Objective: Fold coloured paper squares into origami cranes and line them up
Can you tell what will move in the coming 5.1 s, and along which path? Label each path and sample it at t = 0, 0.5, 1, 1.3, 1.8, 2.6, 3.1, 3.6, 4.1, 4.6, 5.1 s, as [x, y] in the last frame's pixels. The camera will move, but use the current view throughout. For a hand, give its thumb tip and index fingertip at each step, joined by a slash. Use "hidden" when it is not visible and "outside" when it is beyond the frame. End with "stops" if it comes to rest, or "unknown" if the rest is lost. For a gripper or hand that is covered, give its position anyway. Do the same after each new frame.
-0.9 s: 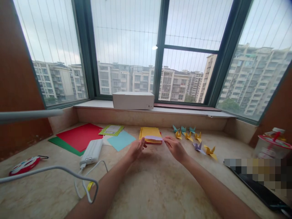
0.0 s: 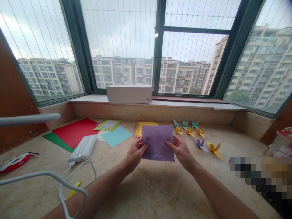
purple origami paper square: [158, 143] [157, 148] [156, 145] [163, 135] [149, 140] [150, 139] [155, 136] [155, 146] [157, 141] [155, 143] [154, 148]
left hand: [151, 143]/[153, 138] [143, 136]/[148, 135] [149, 141]/[146, 133] [149, 140]/[149, 139] [152, 144]/[156, 142] [156, 149]/[159, 145] [151, 145]/[157, 147] [151, 143]/[150, 136] [156, 150]/[158, 146] [155, 147]/[156, 148] [156, 148]/[153, 148]
right hand: [166, 141]/[164, 135] [170, 147]/[164, 146] [167, 142]/[165, 135] [172, 140]/[173, 138] [160, 153]/[158, 153] [161, 146]/[160, 147] [162, 146]/[162, 145] [161, 156]/[157, 148] [163, 146]/[163, 145] [159, 150]/[157, 146] [155, 154]/[153, 146]

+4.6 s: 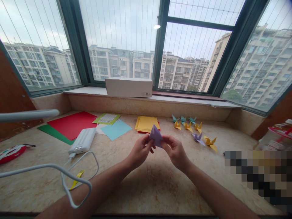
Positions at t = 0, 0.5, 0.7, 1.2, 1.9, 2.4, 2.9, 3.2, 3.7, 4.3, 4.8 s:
purple origami paper square: [156, 136] [156, 141] [155, 143] [157, 140] [156, 143] [156, 145] [161, 143] [158, 152] [160, 151] [163, 158] [161, 159]
left hand: [157, 140]/[157, 141] [158, 140]/[154, 140] [157, 140]/[157, 140] [157, 142]/[157, 138] [155, 148]/[158, 136] [154, 146]/[156, 135] [154, 141]/[156, 131] [158, 140]/[162, 142] [157, 140]/[159, 140] [160, 147]/[164, 144] [159, 146]/[159, 152]
right hand: [161, 142]/[158, 138] [157, 146]/[154, 139] [156, 148]/[154, 138] [159, 144]/[156, 135] [158, 147]/[157, 137] [161, 143]/[159, 139] [167, 142]/[162, 138] [166, 148]/[159, 145] [167, 150]/[160, 149] [162, 149]/[159, 142] [163, 150]/[159, 140]

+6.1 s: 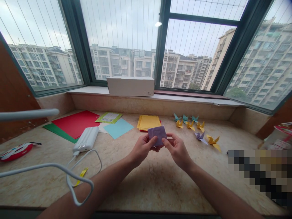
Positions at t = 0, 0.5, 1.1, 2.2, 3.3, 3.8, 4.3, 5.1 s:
purple origami paper square: [157, 136] [155, 135] [162, 138] [161, 145] [161, 143] [160, 143] [162, 142] [160, 139]
left hand: [158, 136]/[159, 139] [155, 135]/[155, 139] [159, 140]/[157, 149] [159, 140]/[158, 148] [157, 135]/[160, 141] [157, 137]/[158, 138] [161, 142]/[162, 146] [158, 138]/[158, 146]
right hand: [162, 139]/[162, 137] [162, 145]/[159, 139] [166, 137]/[165, 139] [162, 141]/[162, 134] [165, 141]/[164, 142] [163, 141]/[160, 138] [164, 139]/[163, 137] [161, 141]/[162, 143]

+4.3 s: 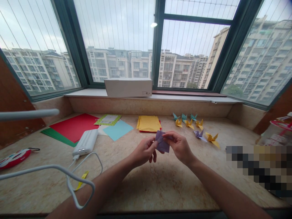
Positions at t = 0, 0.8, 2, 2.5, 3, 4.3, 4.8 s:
purple origami paper square: [162, 142] [160, 139] [162, 141] [153, 138] [157, 141] [160, 140] [156, 135]
left hand: [161, 142]/[162, 146] [158, 138]/[158, 145] [160, 142]/[159, 150] [157, 136]/[157, 146] [159, 139]/[159, 148] [161, 141]/[160, 141] [155, 135]/[158, 138]
right hand: [164, 139]/[163, 137] [161, 140]/[163, 142] [163, 137]/[165, 137] [159, 145]/[156, 132] [161, 139]/[159, 137] [167, 137]/[163, 132] [164, 144]/[157, 141]

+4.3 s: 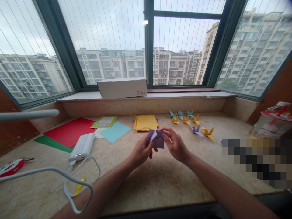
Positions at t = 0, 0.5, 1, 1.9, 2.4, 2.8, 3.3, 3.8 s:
purple origami paper square: [156, 139] [153, 134] [154, 134] [155, 137] [156, 135] [155, 137] [156, 138] [157, 141]
left hand: [157, 139]/[157, 140] [151, 134]/[155, 137] [153, 135]/[157, 140] [154, 136]/[156, 135] [156, 138]/[155, 134] [158, 140]/[157, 135] [154, 138]/[156, 136] [155, 141]/[159, 139]
right hand: [163, 135]/[159, 130] [161, 142]/[154, 140] [158, 143]/[155, 142] [160, 137]/[160, 137] [163, 134]/[164, 131] [159, 140]/[160, 140] [162, 135]/[163, 133] [160, 139]/[159, 133]

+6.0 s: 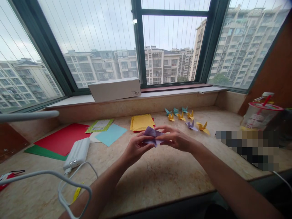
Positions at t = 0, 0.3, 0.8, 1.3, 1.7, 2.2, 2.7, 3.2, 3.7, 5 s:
purple origami paper square: [152, 136] [154, 136] [153, 135] [153, 134] [153, 131] [153, 147] [153, 144] [156, 147] [156, 145] [155, 143]
left hand: [155, 146]/[156, 140] [155, 145]/[156, 141] [149, 137]/[151, 140] [148, 136]/[149, 138] [150, 136]/[147, 131] [153, 140]/[147, 128] [147, 133]/[146, 135] [150, 138]/[149, 139] [150, 136]/[148, 139] [147, 134]/[146, 132]
right hand: [162, 143]/[155, 141] [163, 141]/[159, 143] [161, 136]/[161, 135] [167, 129]/[165, 128] [155, 136]/[151, 135] [154, 145]/[149, 145] [153, 141]/[151, 139] [155, 139]/[154, 142] [155, 138]/[154, 142] [156, 136]/[155, 138]

